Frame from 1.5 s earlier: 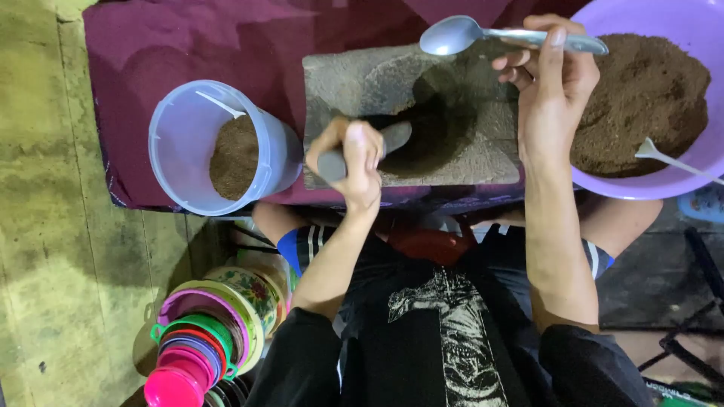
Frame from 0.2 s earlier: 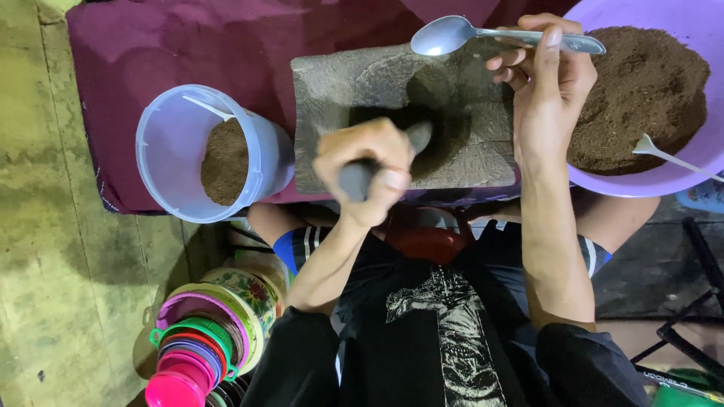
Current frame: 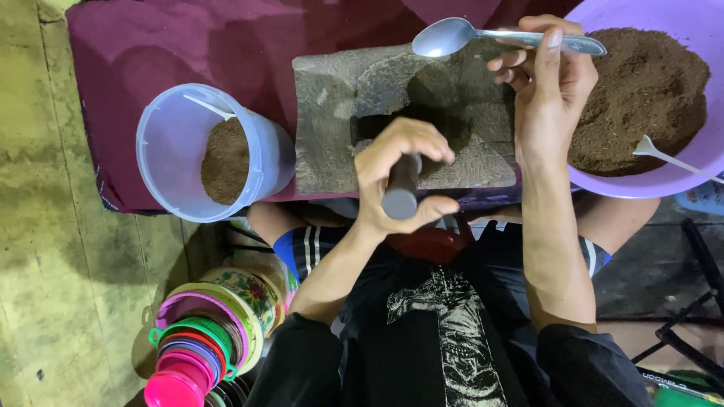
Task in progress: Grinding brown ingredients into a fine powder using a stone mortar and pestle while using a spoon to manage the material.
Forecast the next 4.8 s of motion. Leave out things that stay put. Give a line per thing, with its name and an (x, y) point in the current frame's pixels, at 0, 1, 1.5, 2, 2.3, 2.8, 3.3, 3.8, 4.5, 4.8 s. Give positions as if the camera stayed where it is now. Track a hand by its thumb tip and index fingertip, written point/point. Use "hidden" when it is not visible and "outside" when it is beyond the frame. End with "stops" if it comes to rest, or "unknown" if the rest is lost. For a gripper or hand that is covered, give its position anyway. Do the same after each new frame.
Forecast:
dark stone pestle: (405, 173) (374, 172) (347, 104) (357, 111) (389, 83) (384, 128) (381, 159) (344, 160) (355, 148) (382, 135)
left hand: (454, 210)/(441, 161) (373, 168)/(382, 190) (353, 67)/(348, 82) (341, 67)/(345, 117) (410, 51)/(396, 39) (408, 92)/(385, 138) (399, 161)/(399, 150) (334, 148)/(328, 189) (369, 121)/(342, 160) (410, 140)/(411, 114)

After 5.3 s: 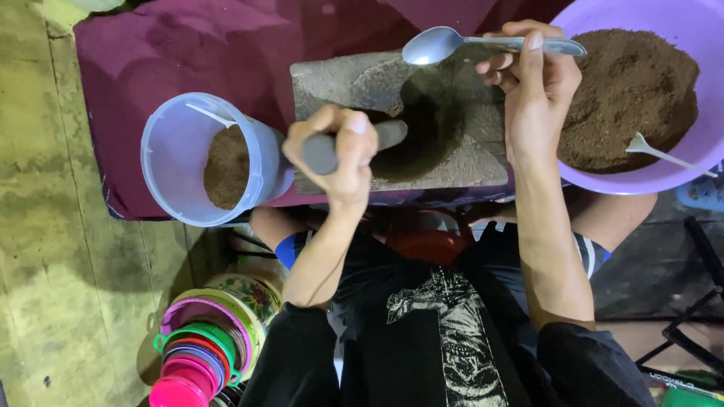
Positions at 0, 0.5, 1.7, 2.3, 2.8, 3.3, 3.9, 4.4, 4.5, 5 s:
dark stone pestle: (359, 144) (361, 115) (369, 141) (353, 154) (360, 132) (356, 147) (381, 150) (343, 142) (348, 148) (321, 164)
left hand: (360, 117)/(350, 155) (372, 90)/(364, 97) (382, 113)/(350, 108) (347, 130)/(357, 163) (351, 120)/(372, 108) (356, 113)/(355, 151) (400, 131)/(403, 132) (334, 126)/(345, 136) (350, 129)/(353, 134) (313, 148)/(319, 186)

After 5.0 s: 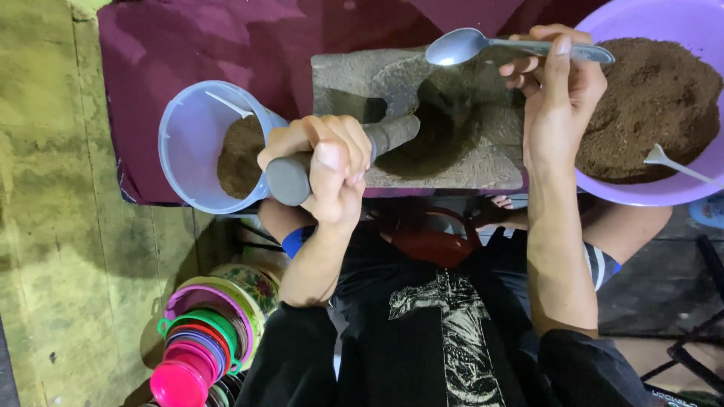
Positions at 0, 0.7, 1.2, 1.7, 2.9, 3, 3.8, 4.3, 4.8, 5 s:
dark stone pestle: (345, 154) (369, 144) (383, 136) (349, 128) (400, 92) (390, 114) (400, 144) (387, 138) (362, 143) (349, 148)
left hand: (339, 137)/(339, 177) (362, 117)/(367, 154) (411, 120)/(406, 136) (355, 101)/(348, 99) (427, 68)/(413, 67) (411, 78)/(396, 79) (431, 122)/(412, 159) (411, 125)/(408, 142) (358, 145)/(350, 179) (349, 156)/(330, 190)

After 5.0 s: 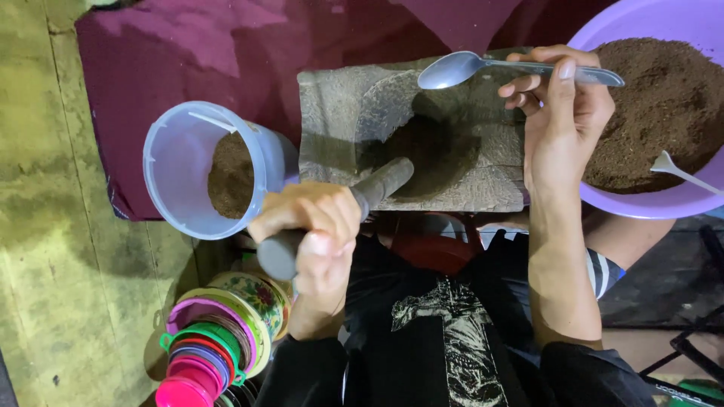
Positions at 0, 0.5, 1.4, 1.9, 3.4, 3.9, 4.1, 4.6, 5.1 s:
dark stone pestle: (338, 213) (362, 196) (355, 194) (404, 206) (387, 202) (303, 203) (352, 147) (344, 175) (384, 174)
left hand: (337, 228)/(320, 254) (364, 190)/(367, 225) (349, 182)/(355, 220) (437, 238)/(438, 233) (405, 198)/(395, 227) (296, 219)/(213, 226) (341, 140)/(320, 136) (325, 171)/(333, 191) (402, 154)/(376, 191)
right hand: (565, 64)/(538, 61) (563, 69)/(535, 63) (561, 69)/(535, 63) (565, 64)/(539, 57) (568, 68)/(539, 59) (572, 61)/(554, 47) (573, 60)/(553, 50) (568, 66)/(552, 50) (562, 62)/(545, 52)

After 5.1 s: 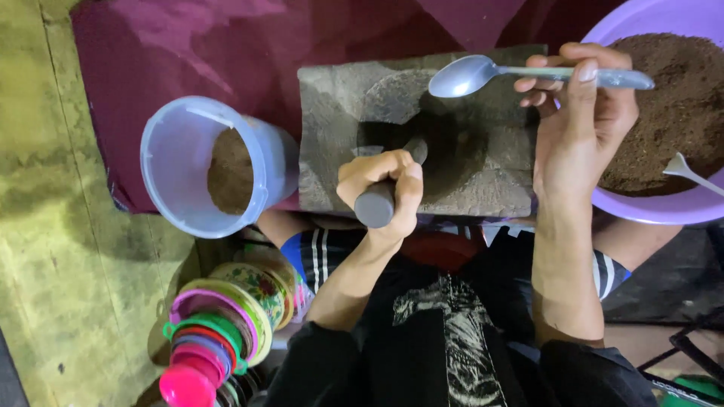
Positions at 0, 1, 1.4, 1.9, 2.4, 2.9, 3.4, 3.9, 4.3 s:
dark stone pestle: (393, 181) (371, 181) (351, 206) (361, 205) (375, 181) (343, 206) (388, 194) (366, 221) (392, 188)
left hand: (412, 161)/(383, 198) (391, 176)/(377, 199) (334, 197)/(351, 226) (372, 208)/(354, 226) (399, 174)/(370, 194) (326, 189)/(337, 222) (404, 181)/(387, 211) (384, 229)/(372, 248) (408, 182)/(398, 208)
right hand: (588, 67)/(568, 55) (582, 72)/(563, 60) (581, 72)/(561, 61) (583, 77)/(562, 63) stops

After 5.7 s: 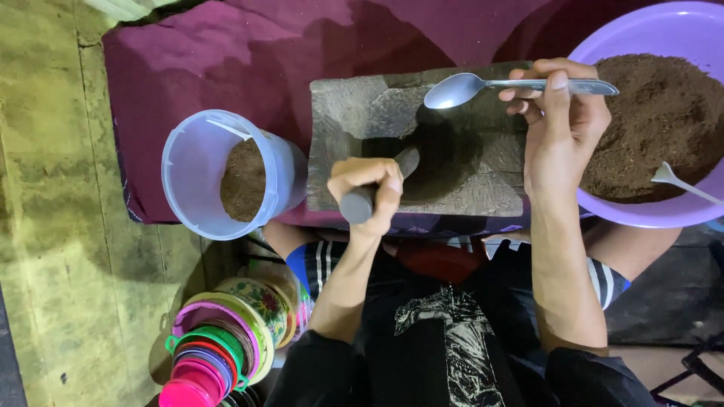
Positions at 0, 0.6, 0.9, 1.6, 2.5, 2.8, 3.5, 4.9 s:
dark stone pestle: (381, 183) (364, 200) (398, 197) (393, 167) (404, 177) (383, 183) (386, 183) (377, 187)
metal spoon: (521, 84) (520, 90) (520, 78) (524, 86) (519, 87) (521, 92) (520, 89) (510, 95)
left hand: (398, 173)/(379, 203) (376, 201)/(362, 229) (420, 198)/(401, 225) (408, 146)/(399, 176) (428, 165)/(404, 193) (391, 173)/(375, 198) (402, 168)/(376, 197) (385, 158)/(380, 197)

